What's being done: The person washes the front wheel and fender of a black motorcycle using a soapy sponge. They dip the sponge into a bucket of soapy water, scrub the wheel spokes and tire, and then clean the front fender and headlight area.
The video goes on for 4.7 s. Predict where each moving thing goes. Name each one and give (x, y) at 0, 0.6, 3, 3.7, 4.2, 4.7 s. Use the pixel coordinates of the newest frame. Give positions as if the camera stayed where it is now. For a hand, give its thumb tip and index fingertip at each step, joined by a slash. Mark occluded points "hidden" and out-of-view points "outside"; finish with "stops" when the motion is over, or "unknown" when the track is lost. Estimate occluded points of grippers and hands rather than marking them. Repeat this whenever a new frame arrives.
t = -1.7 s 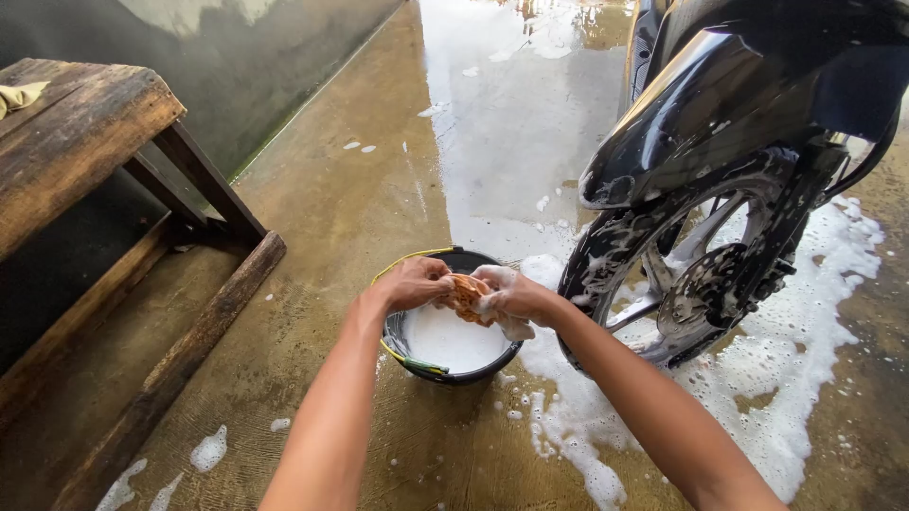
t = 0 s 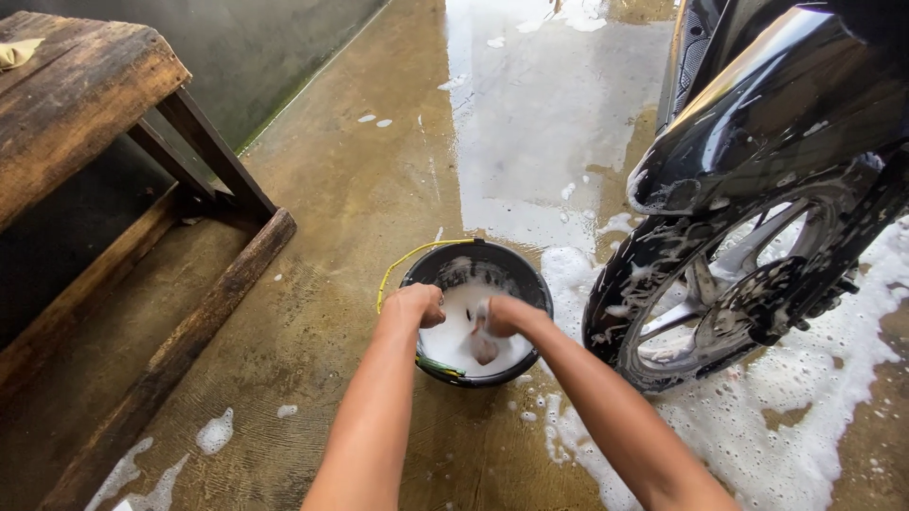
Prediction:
orange soapy sponge cloth: (484, 342) (508, 276) (491, 339) (488, 354) (484, 343) (473, 322)
left hand: (442, 318)/(435, 312) (463, 304)/(456, 296) (441, 328)/(437, 320) (437, 328)/(430, 326) (438, 329)/(430, 324) (442, 330)/(446, 300)
right hand: (491, 330)/(480, 335) (518, 260)/(516, 255) (497, 340)/(495, 343) (499, 365)/(502, 359) (490, 355)/(493, 349) (494, 301)/(487, 308)

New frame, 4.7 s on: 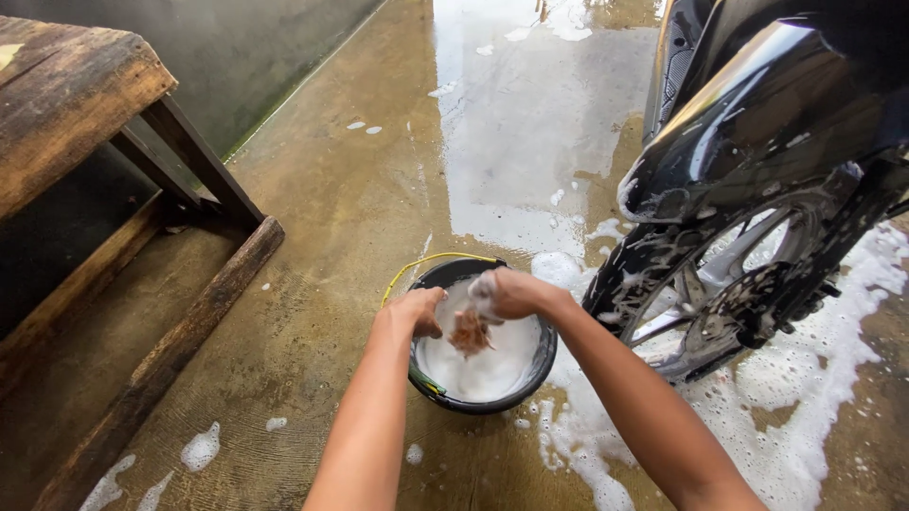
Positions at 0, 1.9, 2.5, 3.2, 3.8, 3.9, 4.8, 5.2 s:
orange soapy sponge cloth: (470, 328) (481, 320) (478, 300) (482, 284) (496, 308) (501, 302) (813, 310) (736, 328)
left hand: (438, 337)/(441, 305) (389, 293)/(406, 298) (425, 313)/(430, 308) (426, 311)/(432, 305) (441, 292)/(443, 284) (468, 266)/(464, 262) (722, 298)/(768, 267) (740, 290)/(748, 236)
right hand: (490, 306)/(484, 314) (494, 338)/(493, 338) (467, 299)/(455, 282) (472, 285)/(466, 269) (495, 290)/(496, 275) (508, 293)/(509, 276) (830, 314)/(845, 281) (696, 343)/(725, 316)

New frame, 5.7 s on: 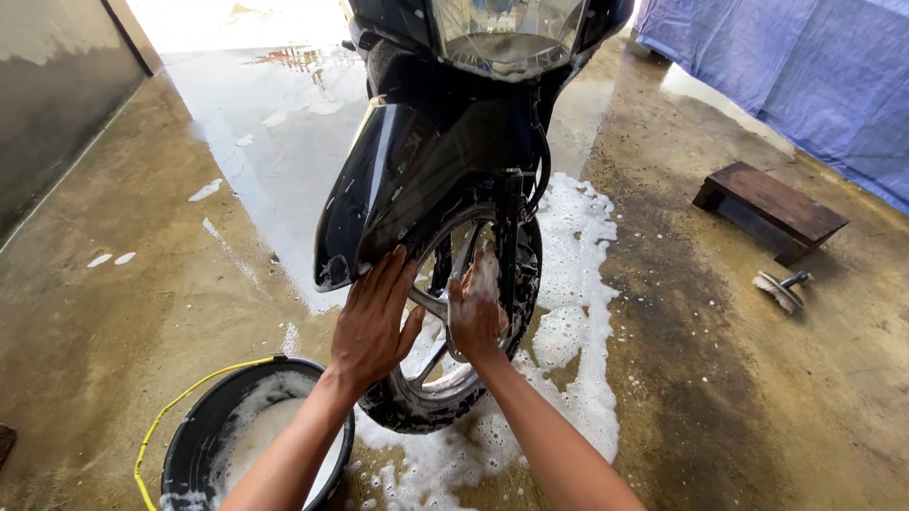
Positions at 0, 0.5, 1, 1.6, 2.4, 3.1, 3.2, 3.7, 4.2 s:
orange soapy sponge cloth: (484, 277) (473, 327) (494, 310) (473, 307) (469, 319) (477, 294) (468, 331) (476, 272) (469, 346)
left hand: (422, 307)/(410, 261) (418, 310)/(412, 265) (415, 309)/(417, 271) (413, 308)/(415, 273) (417, 308)/(413, 267) (417, 309)/(414, 273) stops
right hand: (452, 286)/(482, 255) (477, 367)/(470, 331) (504, 294)/(501, 277) (443, 353)/(462, 315) (446, 359)/(469, 332) (449, 324)/(468, 287) (445, 369)/(449, 354) (443, 294)/(466, 267) (438, 385)/(453, 357)

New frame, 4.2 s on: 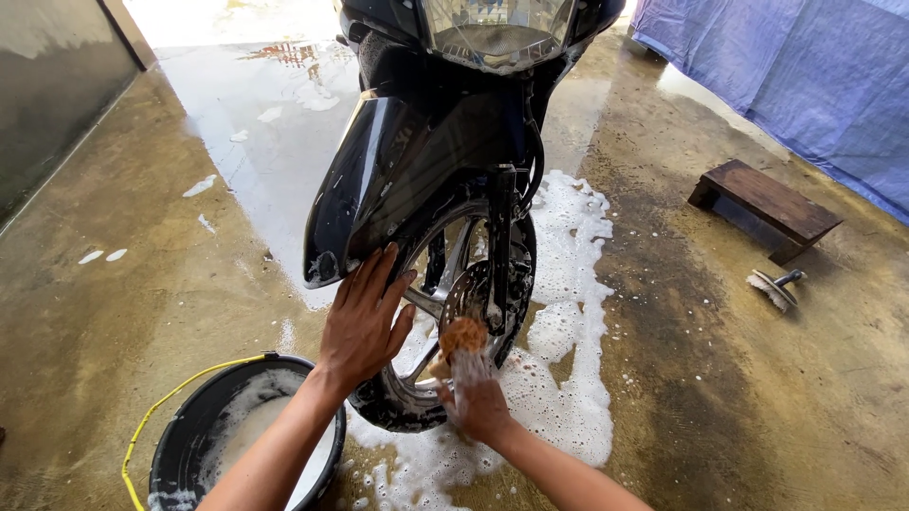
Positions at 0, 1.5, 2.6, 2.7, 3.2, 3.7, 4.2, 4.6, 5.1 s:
orange soapy sponge cloth: (462, 342) (469, 276) (460, 324) (459, 331) (469, 278) (462, 311) (465, 289) (464, 313) (468, 274)
right hand: (431, 380)/(446, 353) (431, 304)/(458, 273) (459, 358)/(459, 316) (474, 360)/(463, 328) (474, 287)/(470, 274) (461, 327)/(462, 308) (455, 337)/(458, 295) (465, 331)/(460, 311) (456, 327)/(462, 278)

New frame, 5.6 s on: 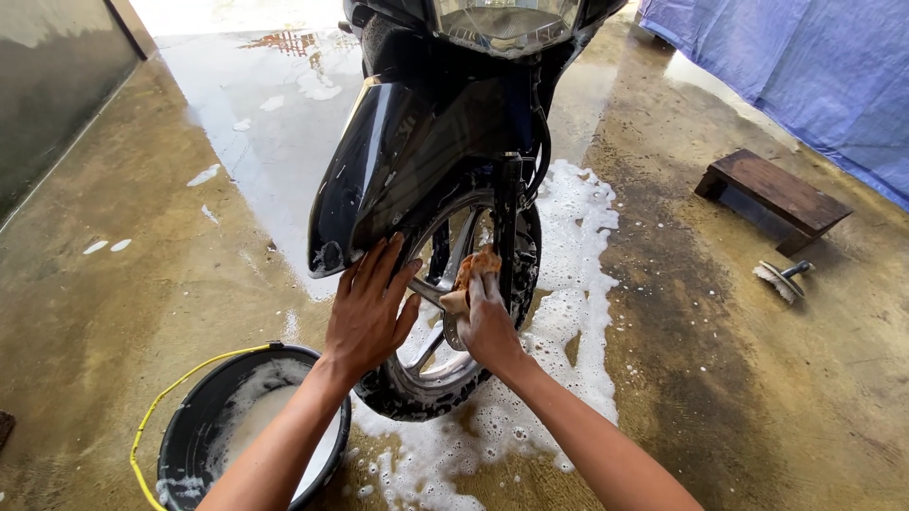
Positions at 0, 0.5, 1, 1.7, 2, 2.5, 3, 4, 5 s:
orange soapy sponge cloth: (476, 274) (469, 303) (472, 265) (475, 348) (462, 284) (465, 350) (508, 197) (492, 168) (510, 207)
left hand: (414, 292)/(416, 262) (415, 293)/(416, 265) (418, 296)/(415, 262) (416, 295)/(413, 260) (415, 292)/(416, 264) (414, 292)/(416, 263) (414, 290)/(415, 261) (414, 291)/(414, 259) (416, 297)/(408, 286)
right hand: (461, 314)/(466, 275) (459, 340)/(454, 294) (439, 296)/(453, 298) (457, 381)/(451, 388) (437, 319)/(449, 284) (447, 385)/(446, 359) (486, 229)/(491, 198) (482, 189)/(479, 169) (496, 217)/(510, 202)

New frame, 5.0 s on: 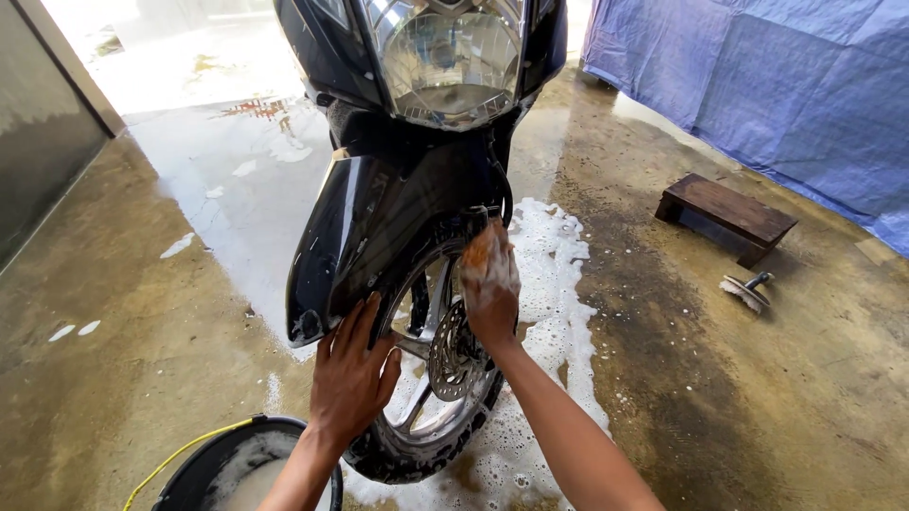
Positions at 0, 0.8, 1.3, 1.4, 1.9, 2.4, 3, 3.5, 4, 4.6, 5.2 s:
orange soapy sponge cloth: (481, 251) (494, 243) (490, 238) (493, 227) (499, 260) (489, 228) (495, 256) (496, 252) (528, 228) (509, 271) (492, 308)
right hand: (469, 263)/(481, 246) (497, 261)/(498, 230) (496, 252)/(491, 224) (497, 228)/(493, 200) (504, 282)/(492, 264) (478, 255)/(477, 229) (495, 279)/(492, 258) (498, 268)/(490, 262) (536, 232)/(545, 211) (512, 276)/(509, 264) (474, 328)/(494, 296)

